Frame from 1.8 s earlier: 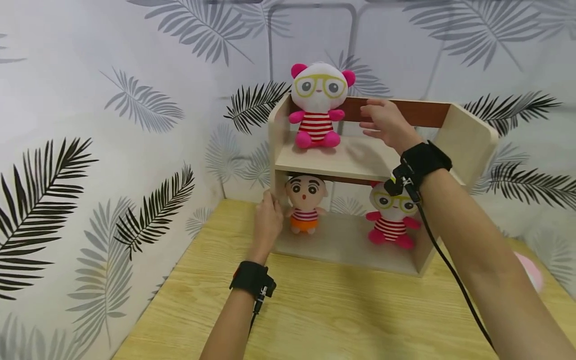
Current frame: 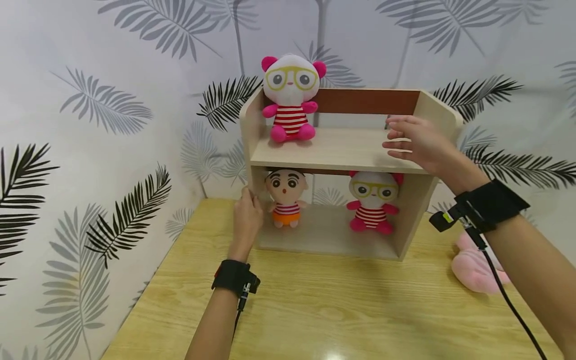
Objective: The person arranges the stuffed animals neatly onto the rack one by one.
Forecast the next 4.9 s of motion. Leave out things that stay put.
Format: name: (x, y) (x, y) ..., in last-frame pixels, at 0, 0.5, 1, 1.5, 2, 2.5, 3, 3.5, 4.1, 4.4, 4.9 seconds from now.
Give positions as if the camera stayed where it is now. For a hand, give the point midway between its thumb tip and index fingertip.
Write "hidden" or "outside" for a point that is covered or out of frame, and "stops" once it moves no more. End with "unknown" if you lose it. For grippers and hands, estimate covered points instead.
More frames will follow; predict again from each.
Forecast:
right hand: (382, 128) (395, 134) (414, 139) (434, 146) (448, 151) (463, 164) (478, 179) (487, 203) (491, 223) (494, 231) (493, 238)

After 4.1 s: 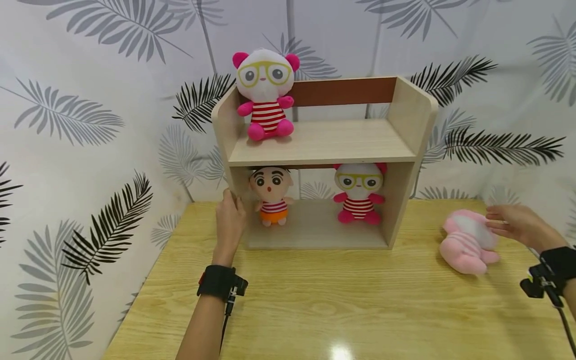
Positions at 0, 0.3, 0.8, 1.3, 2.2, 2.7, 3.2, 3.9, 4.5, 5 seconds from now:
pink frog plush toy: (469, 241) (469, 241) (469, 241) (469, 241) (460, 239) (459, 235) (460, 236) (463, 236) (456, 226) (454, 221)
right hand: (475, 206) (479, 213) (479, 220) (476, 228) (467, 226) (456, 223) unknown

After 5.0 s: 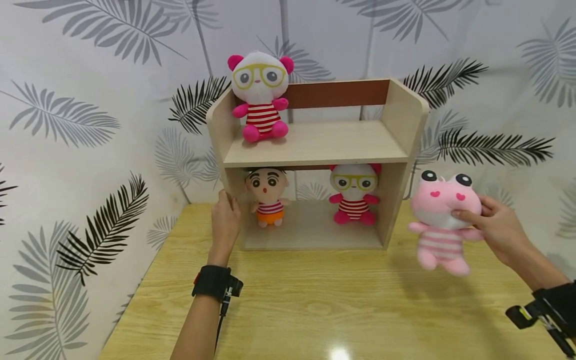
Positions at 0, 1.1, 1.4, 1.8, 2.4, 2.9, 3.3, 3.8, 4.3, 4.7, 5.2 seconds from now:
pink frog plush toy: (444, 220) (417, 193) (415, 182) (414, 161) (399, 138) (392, 121) (387, 108) (380, 96) (374, 92) (369, 92) (366, 93)
right hand: (443, 203) (421, 177) (420, 167) (420, 147) (408, 124) (403, 108) (398, 97) (390, 89) (383, 84) (377, 82) (373, 84)

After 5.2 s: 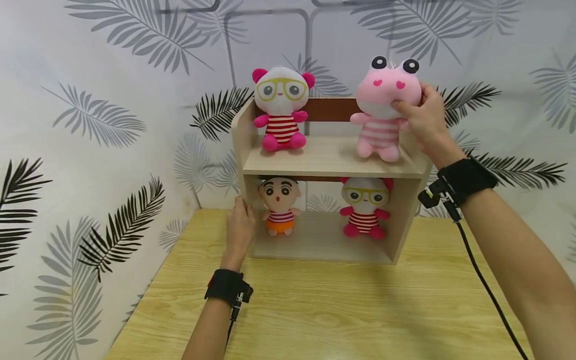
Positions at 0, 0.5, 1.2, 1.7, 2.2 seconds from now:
right hand: (391, 100) (391, 99) (389, 97) (392, 99) (406, 98)

